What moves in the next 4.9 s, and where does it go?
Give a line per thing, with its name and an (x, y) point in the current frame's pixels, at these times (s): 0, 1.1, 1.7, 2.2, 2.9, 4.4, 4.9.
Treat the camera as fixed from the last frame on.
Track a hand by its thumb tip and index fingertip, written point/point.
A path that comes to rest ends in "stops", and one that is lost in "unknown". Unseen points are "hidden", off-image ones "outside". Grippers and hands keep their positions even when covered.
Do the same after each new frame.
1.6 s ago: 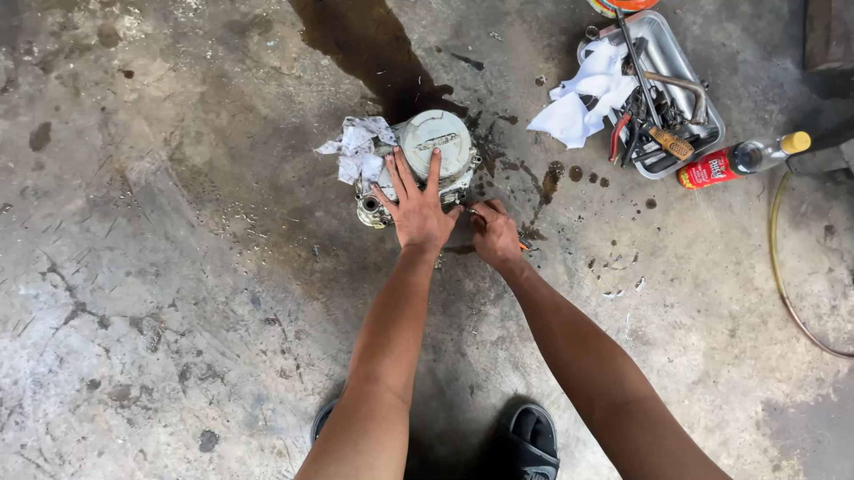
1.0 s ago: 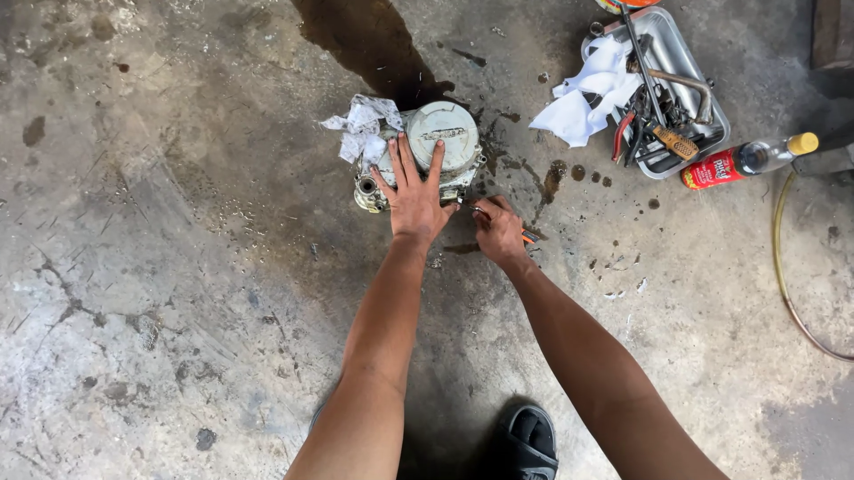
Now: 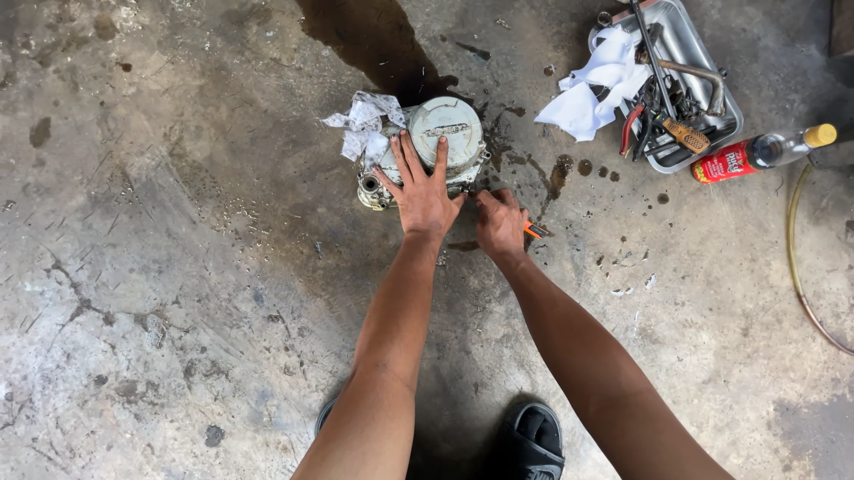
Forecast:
orange utility knife: (508, 217) (511, 220) (510, 223) (501, 229) stops

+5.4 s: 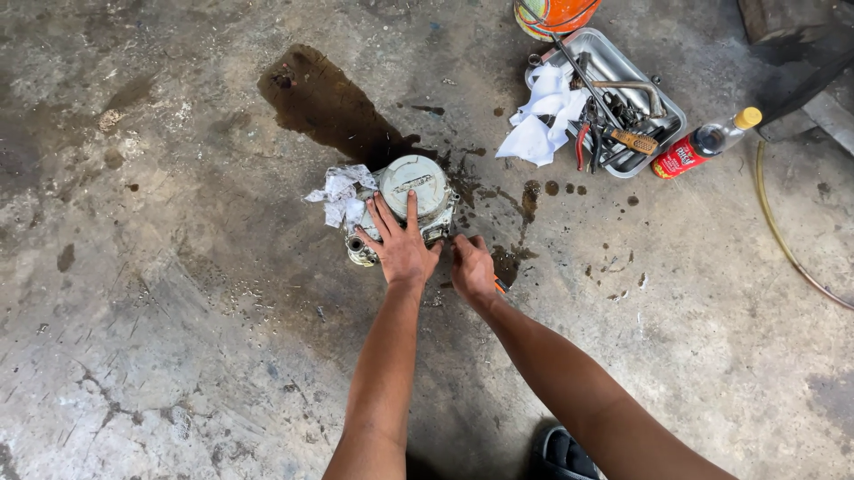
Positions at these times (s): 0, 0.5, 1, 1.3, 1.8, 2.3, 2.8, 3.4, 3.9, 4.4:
orange utility knife: (478, 265) (463, 268) (456, 266) (458, 264) (445, 264) (462, 263) (457, 261) (455, 264) (465, 260) (460, 259)
right hand: (453, 246)/(451, 247) (444, 253)/(444, 249) (441, 249)/(441, 241) (442, 248)/(441, 239) (426, 252)/(427, 243) (440, 249)/(442, 249) (440, 247)/(440, 245) (434, 250)/(437, 250) (449, 244)/(448, 245) (449, 243)/(448, 242)

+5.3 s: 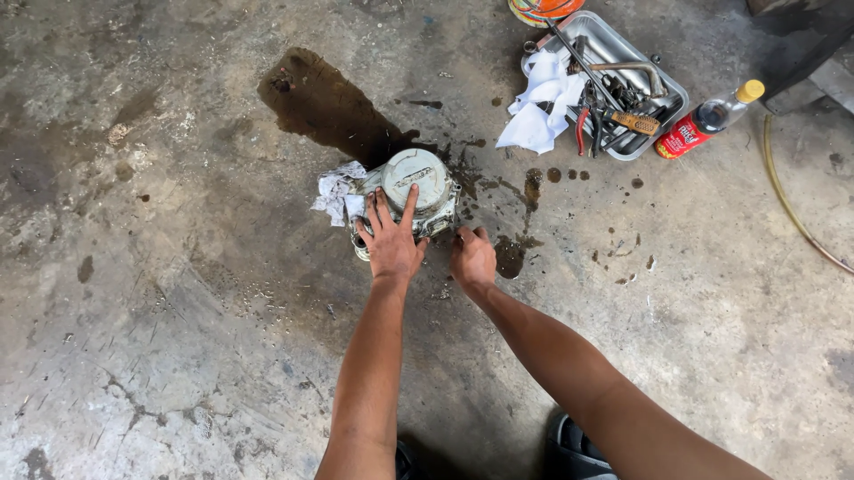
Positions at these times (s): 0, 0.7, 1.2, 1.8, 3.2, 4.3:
orange utility knife: (468, 252) (469, 251) (474, 252) (472, 253) (449, 263) (453, 263)

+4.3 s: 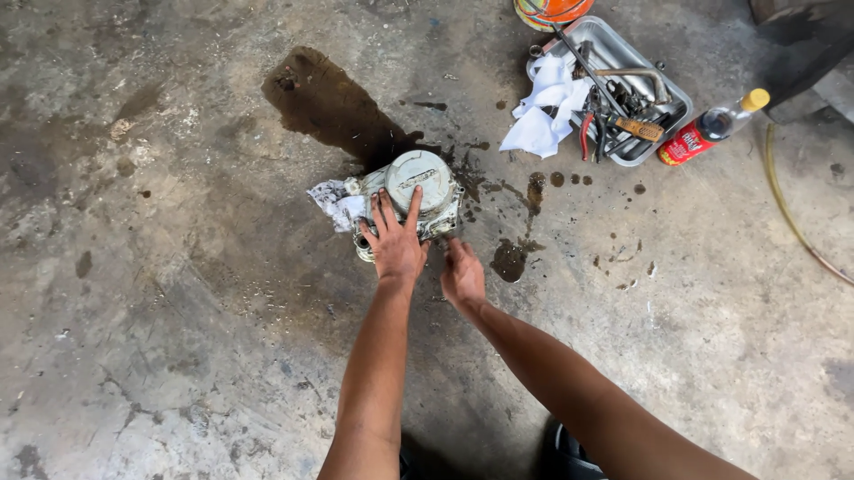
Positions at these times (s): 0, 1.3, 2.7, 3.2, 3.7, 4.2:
orange utility knife: (455, 264) (439, 280) (455, 268) (452, 259) (459, 254) (461, 255)
right hand: (447, 252)/(437, 234) (428, 266)/(437, 240) (440, 256)/(442, 238) stops

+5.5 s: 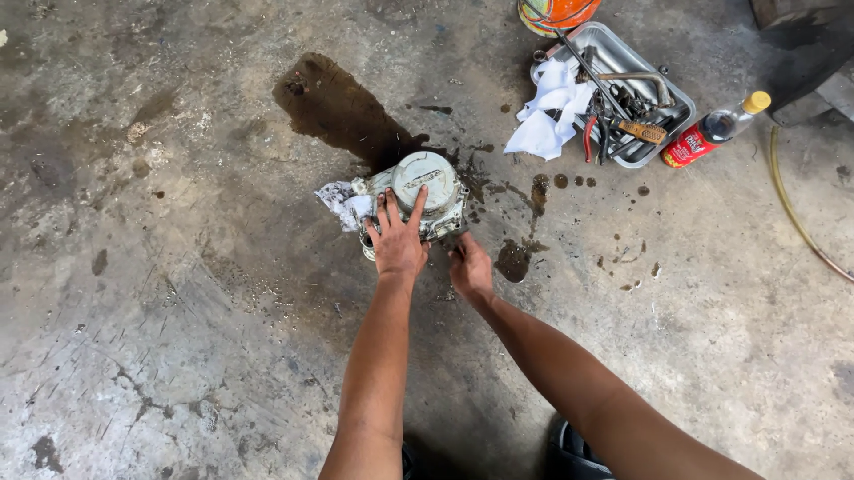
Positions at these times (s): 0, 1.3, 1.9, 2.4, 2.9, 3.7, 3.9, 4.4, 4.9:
orange utility knife: (464, 257) (453, 257) (464, 260) (463, 256) (466, 254) (458, 247) (458, 243) (453, 246) (456, 238)
left hand: (427, 245)/(422, 188) (427, 244)/(425, 187) (431, 237)/(423, 183) (439, 229)/(427, 179) (440, 228)/(427, 180) (431, 236)/(424, 177) stops
right hand: (446, 253)/(448, 242) (437, 243)/(438, 248) (452, 251)/(452, 241) (449, 244)/(448, 244) (450, 241)/(448, 240) (442, 237)/(441, 230) (445, 233)/(444, 229) (444, 234)/(442, 233) (440, 226)/(442, 228)

